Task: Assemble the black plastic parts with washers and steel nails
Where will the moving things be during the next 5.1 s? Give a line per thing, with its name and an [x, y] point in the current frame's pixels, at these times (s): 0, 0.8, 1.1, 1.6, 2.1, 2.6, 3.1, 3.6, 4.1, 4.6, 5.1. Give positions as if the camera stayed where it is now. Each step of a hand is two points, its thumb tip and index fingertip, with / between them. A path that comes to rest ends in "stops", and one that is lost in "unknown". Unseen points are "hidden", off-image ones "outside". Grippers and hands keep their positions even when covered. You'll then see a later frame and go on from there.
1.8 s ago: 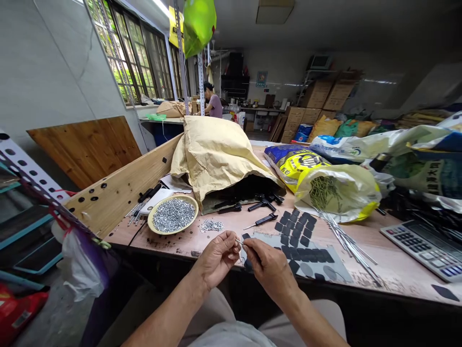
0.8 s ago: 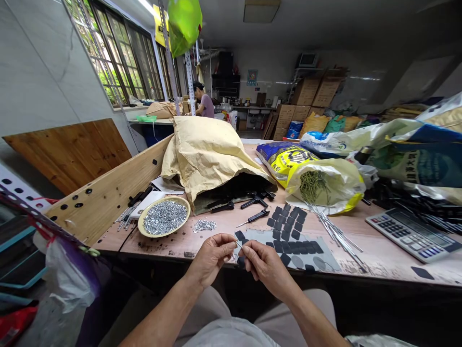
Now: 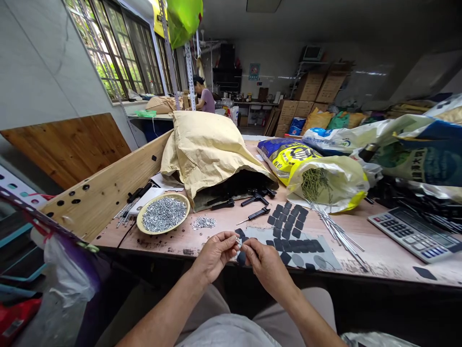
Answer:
black plastic part with steel nail: [246, 250] [247, 250] [248, 249] [248, 252] [249, 253] [251, 247] [304, 252] [237, 262] [257, 269] hidden hidden
left hand: [239, 239]/[238, 237] [240, 242]/[238, 239] [242, 240]/[239, 243] [242, 242]/[241, 242] [245, 243]/[243, 243] [248, 241]/[245, 229] [242, 241]/[238, 230] [214, 235]/[211, 228] [201, 235]/[204, 231] [187, 236]/[196, 228] [195, 233]/[198, 231]
right hand: [244, 246]/[243, 257] [244, 244]/[243, 257] [246, 248]/[245, 255] [246, 246]/[245, 259] [247, 247]/[246, 260] [250, 246]/[247, 256] [300, 250]/[297, 249] [237, 260]/[240, 265] [251, 264]/[255, 274] unknown

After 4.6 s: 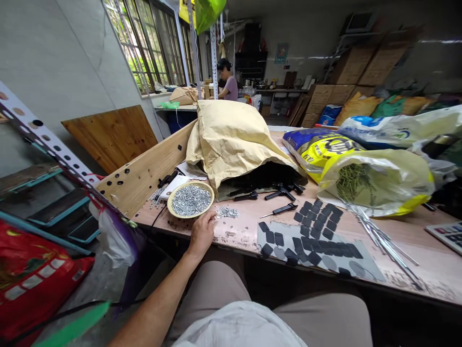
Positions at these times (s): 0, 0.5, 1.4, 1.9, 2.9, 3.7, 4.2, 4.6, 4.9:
black plastic part with steel nail: [283, 209] [283, 209] [279, 216] [270, 235] [273, 239] [279, 242] stops
left hand: [211, 221]/[219, 215] [218, 219]/[221, 218] [218, 217]/[220, 221] [263, 227]/[258, 231] [266, 232]/[261, 234] [273, 233]/[270, 234] [273, 232]/[270, 234] [275, 231]/[273, 232] [275, 236]/[271, 233]

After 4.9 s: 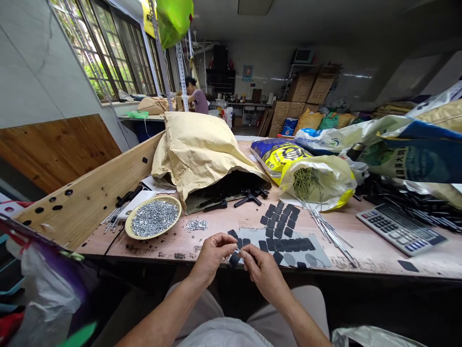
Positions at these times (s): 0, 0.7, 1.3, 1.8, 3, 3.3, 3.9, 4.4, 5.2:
black plastic part with steel nail: [243, 253] [244, 252] [244, 252] [245, 253] [246, 246] [246, 244] stops
left hand: [239, 245]/[236, 243] [239, 247]/[238, 245] [240, 244]/[236, 248] [241, 243]/[238, 249] [243, 242]/[240, 246] [240, 237]/[240, 240] [238, 235]/[238, 241] stops
right hand: [242, 252]/[241, 262] [243, 251]/[244, 264] [244, 252]/[242, 260] [244, 252]/[244, 264] [249, 247]/[248, 254] [246, 245]/[245, 251] [243, 242]/[243, 252] [241, 243]/[242, 253] [243, 243]/[244, 247]

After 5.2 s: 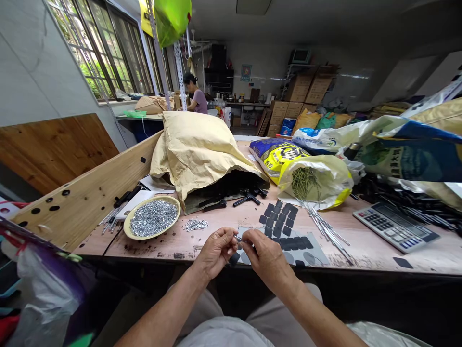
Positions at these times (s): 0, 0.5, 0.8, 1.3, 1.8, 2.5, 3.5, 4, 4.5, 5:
black plastic part with steel nail: [243, 242] [244, 242] [243, 242] [245, 242] [246, 239] [254, 253] [257, 261] [248, 245] [248, 244] [254, 256]
left hand: [235, 232]/[236, 235] [237, 233]/[239, 236] [237, 233]/[237, 235] [239, 234]/[236, 238] [238, 229]/[235, 233] [243, 235]/[239, 241] [238, 234]/[241, 235] [241, 232]/[239, 242] [242, 234]/[243, 236] [244, 234]/[247, 237]

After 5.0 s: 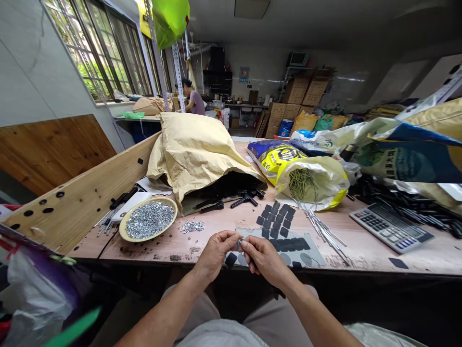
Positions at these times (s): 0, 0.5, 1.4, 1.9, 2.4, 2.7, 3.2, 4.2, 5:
black plastic part with steel nail: [250, 258] [248, 257] [233, 258] [319, 318] hidden hidden hidden hidden hidden
bunch of black plastic parts: hidden hidden hidden hidden hidden hidden [233, 204] [246, 206] [238, 213]
left hand: [240, 236]/[244, 239] [240, 236]/[240, 237] [197, 239]/[195, 228] [190, 238]/[193, 228] [209, 216]/[209, 202] [213, 211]/[211, 200] [223, 208]/[221, 196] [240, 211]/[244, 204] [246, 223]/[241, 207]
right hand: [239, 240]/[241, 253] [238, 241]/[240, 254] [223, 256]/[229, 262] [312, 304]/[313, 305] [299, 262]/[299, 255] [258, 214]/[258, 209] [248, 209]/[247, 207] [258, 206]/[255, 209] [245, 217]/[241, 218]

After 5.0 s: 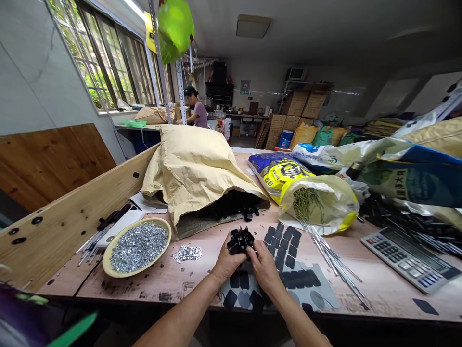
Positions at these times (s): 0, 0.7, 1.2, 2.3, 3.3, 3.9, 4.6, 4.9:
bunch of black plastic parts: [240, 240] [235, 248] [253, 257] [274, 272] [285, 275] [273, 263] [261, 253] [270, 254]
long steel nail: hidden hidden [339, 262] [297, 268] [301, 257] hidden hidden hidden
long steel nail: hidden hidden hidden hidden hidden hidden [348, 265] [324, 254]
left hand: [249, 254]/[243, 233] [249, 259]/[239, 237] [269, 271]/[262, 257] [278, 286]/[281, 258] [285, 289]/[295, 266] [280, 281]/[279, 252] [277, 270]/[270, 242] [285, 274]/[278, 250]
right hand: [248, 247]/[243, 246] [271, 257]/[269, 238] [350, 275]/[347, 276] [308, 267]/[301, 250] [308, 257]/[306, 239] [321, 264]/[310, 248] [353, 274]/[351, 268] [320, 258]/[332, 229]

